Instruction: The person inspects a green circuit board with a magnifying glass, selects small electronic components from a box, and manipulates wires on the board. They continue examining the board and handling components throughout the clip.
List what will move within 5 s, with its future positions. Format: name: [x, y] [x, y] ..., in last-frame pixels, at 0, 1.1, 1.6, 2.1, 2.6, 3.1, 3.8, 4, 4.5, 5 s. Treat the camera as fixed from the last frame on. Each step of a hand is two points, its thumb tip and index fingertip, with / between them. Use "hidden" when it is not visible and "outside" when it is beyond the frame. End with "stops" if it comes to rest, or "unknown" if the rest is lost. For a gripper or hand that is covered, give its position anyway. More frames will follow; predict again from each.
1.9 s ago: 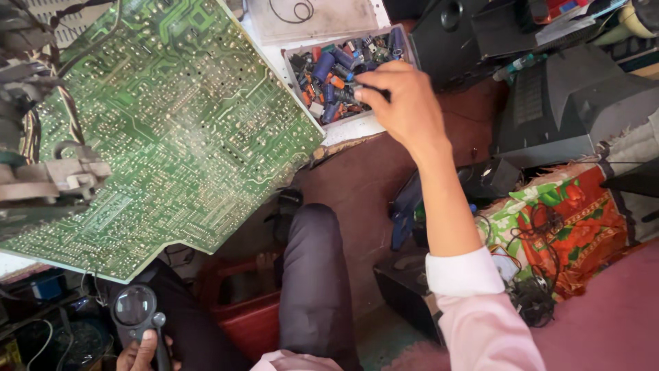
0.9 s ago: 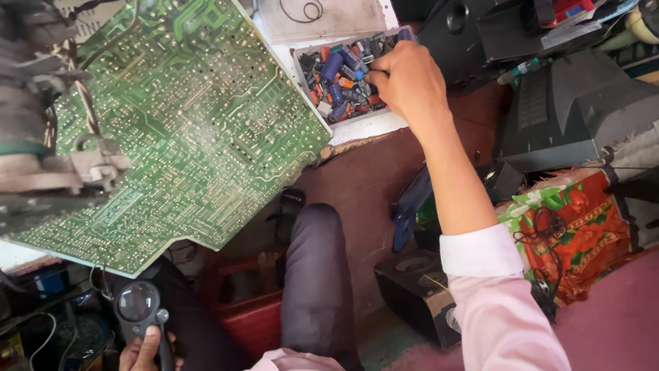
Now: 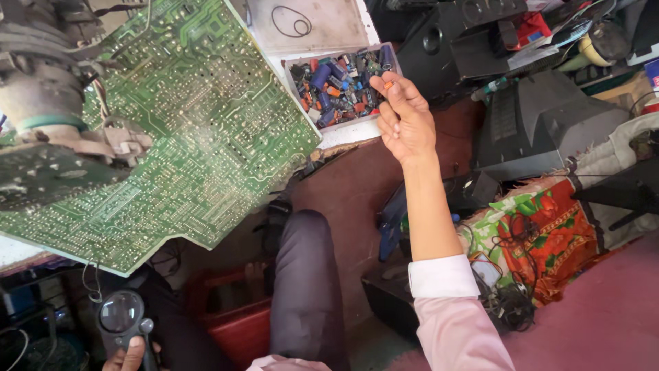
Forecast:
black magnifying glass: [125, 323] [125, 321] [125, 319] [125, 317] [124, 320] [121, 322] [126, 330] [131, 335] [122, 298] [132, 296]
small electronic component: [389, 85] [383, 84] [385, 78] [381, 79] [377, 79] [373, 79] [365, 142] [331, 196] [276, 271] [206, 250]
left hand: [149, 301]/[169, 317] [143, 310]/[164, 326] [143, 310]/[165, 326] [144, 308]/[163, 326] [142, 310]/[163, 325] [140, 313]/[163, 328] [141, 330]/[159, 325] [149, 347]/[161, 343] [139, 338]/[139, 304] [138, 340]/[145, 296]
right hand: [393, 75]/[383, 66] [390, 74]/[383, 69] [392, 69]/[390, 66] [376, 73]/[371, 69] [362, 81]/[363, 78] [379, 69]/[371, 72] [374, 139]/[371, 130] [340, 197]/[334, 193] [281, 272]/[278, 263] [212, 258]/[211, 241]

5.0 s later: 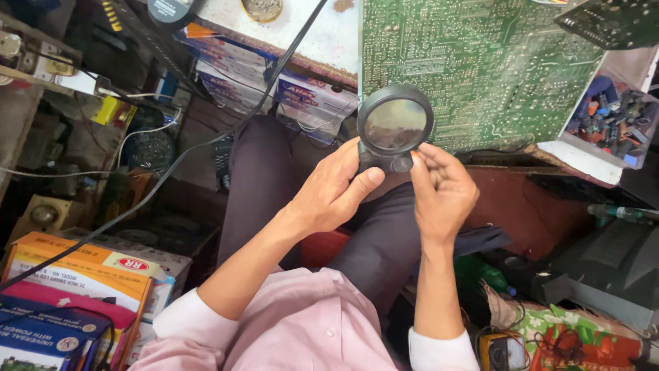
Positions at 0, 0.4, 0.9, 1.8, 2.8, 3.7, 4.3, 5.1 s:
small electronic component: [415, 150] [396, 127] [383, 127] [382, 128] [380, 129] [381, 128] [396, 130] [393, 137]
left hand: [378, 172]/[389, 146] [377, 172]/[390, 150] [370, 169]/[384, 151] [368, 169]/[381, 152] [365, 172]/[378, 149] [365, 171]/[378, 150] [371, 178]/[384, 156] [379, 183]/[392, 162]
right hand: [416, 160]/[424, 147] [403, 114]/[408, 103] [384, 109]/[396, 99] [372, 106]/[391, 99] [374, 104]/[390, 91] [373, 104]/[389, 94] [401, 104]/[407, 96] [393, 112]/[408, 108]

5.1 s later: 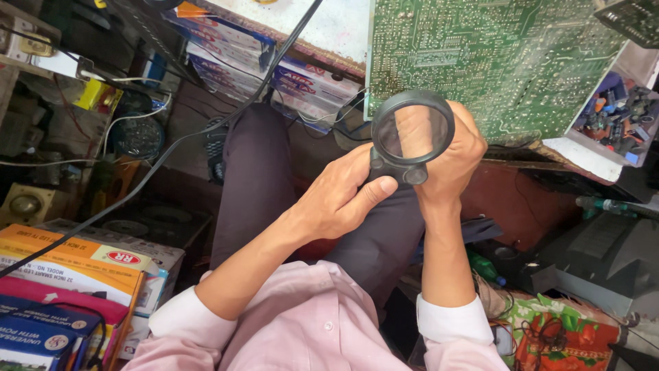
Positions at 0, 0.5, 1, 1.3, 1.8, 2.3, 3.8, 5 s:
black magnifying glass: [409, 143] [409, 149] [410, 149] [411, 149] [408, 149] [404, 148] [397, 151] [394, 151]
small electronic component: [404, 134] [405, 140] [404, 141] [404, 140] [402, 140] [401, 141] [394, 145] [393, 147]
left hand: [390, 182]/[402, 160] [393, 186]/[403, 164] [393, 187]/[403, 163] [393, 187]/[403, 162] [391, 185]/[403, 159] [388, 184]/[399, 163] [382, 188]/[394, 167] [379, 186]/[389, 168]
right hand: [405, 108]/[420, 104] [411, 116]/[423, 110] [403, 119]/[420, 112] [402, 118]/[418, 112] [403, 117]/[418, 109] [405, 114]/[413, 108] [400, 124]/[409, 121] [374, 132]/[387, 122]

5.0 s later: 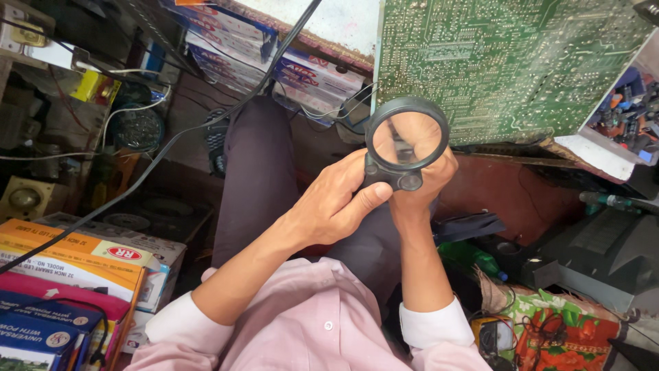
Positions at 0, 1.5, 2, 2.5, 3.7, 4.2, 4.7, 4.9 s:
black magnifying glass: [403, 150] [403, 144] [408, 141] [409, 140] [417, 130] stops
left hand: [387, 188]/[398, 168] [385, 183]/[396, 163] [389, 181]/[399, 163] [390, 181]/[400, 158] [397, 172]/[407, 150] [400, 173]/[416, 151] stops
right hand: [381, 130]/[396, 120] [380, 124]/[392, 116] [383, 127]/[394, 119] [390, 130]/[397, 118] [330, 197]/[335, 189] [317, 197]/[323, 187] stops

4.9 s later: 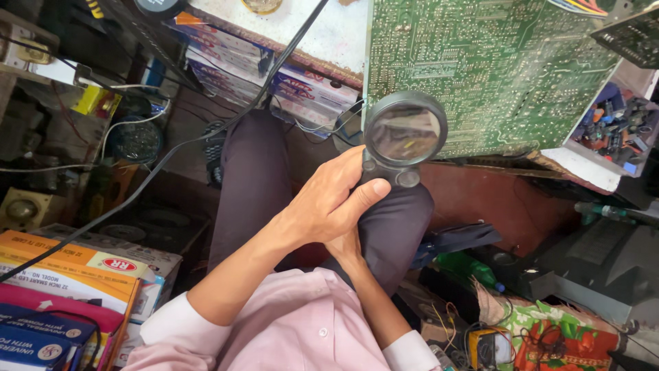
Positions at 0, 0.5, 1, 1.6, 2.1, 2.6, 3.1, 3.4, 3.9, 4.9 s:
right hand: [312, 207]/[319, 196] [312, 208]/[320, 195] [314, 208]/[322, 194] [312, 207]/[321, 192] [313, 206]/[322, 189] [313, 207]/[323, 189] [313, 208]/[324, 188] [313, 208]/[324, 187] stops

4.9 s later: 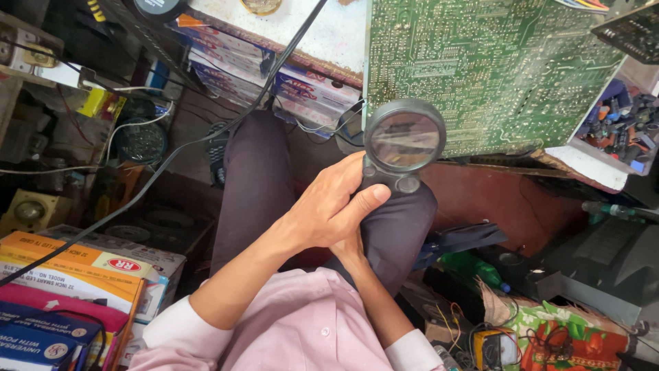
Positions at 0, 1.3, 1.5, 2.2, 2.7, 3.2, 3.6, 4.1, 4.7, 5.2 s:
black magnifying glass: [401, 151] [396, 154] [396, 154] [402, 161] [406, 166] [405, 168] [400, 166] [397, 166] [411, 163] [417, 159]
left hand: [384, 191]/[398, 165] [382, 193]/[394, 169] [382, 193]/[396, 168] [387, 201]/[399, 178] [390, 205]/[401, 184] [389, 207]/[400, 187] [385, 204]/[397, 190] [383, 206]/[394, 188] [393, 202]/[404, 182] [397, 199]/[406, 176]
right hand: [315, 208]/[329, 183] [318, 204]/[332, 176] [317, 204]/[332, 177] [348, 200]/[328, 177] [373, 195]/[359, 175] [364, 198]/[345, 178] [333, 205]/[332, 177] [328, 206]/[329, 178] [343, 202]/[325, 178] [368, 193]/[346, 172]

